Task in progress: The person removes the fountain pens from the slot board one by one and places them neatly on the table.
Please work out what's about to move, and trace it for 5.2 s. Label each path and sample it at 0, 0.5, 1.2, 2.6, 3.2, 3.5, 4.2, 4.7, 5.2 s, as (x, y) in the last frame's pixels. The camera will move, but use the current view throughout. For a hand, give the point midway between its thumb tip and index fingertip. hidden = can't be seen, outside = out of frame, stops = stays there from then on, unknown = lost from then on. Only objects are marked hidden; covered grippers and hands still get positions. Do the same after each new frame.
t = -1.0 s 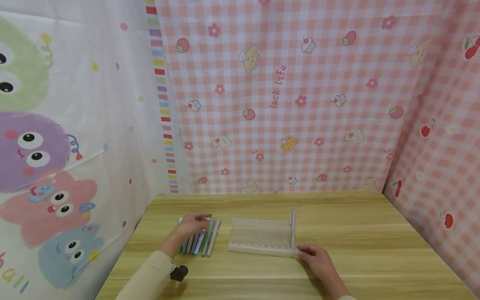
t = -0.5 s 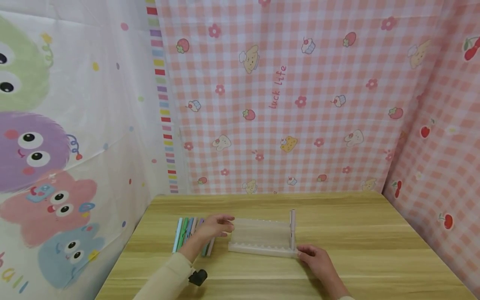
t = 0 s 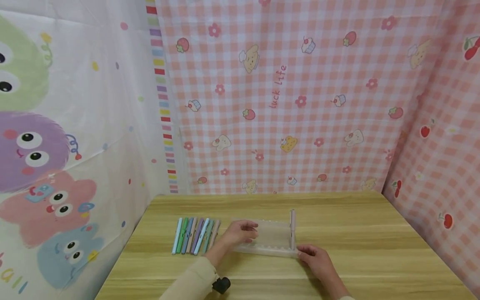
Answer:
pale pink fountain pen: (293, 229) (293, 229) (292, 229) (275, 213) (225, 209) (208, 208) (173, 216) (168, 225) (167, 234)
left hand: (256, 226) (274, 228) (288, 227) (274, 211) (225, 199) (208, 201) (175, 210) (171, 220) (170, 228)

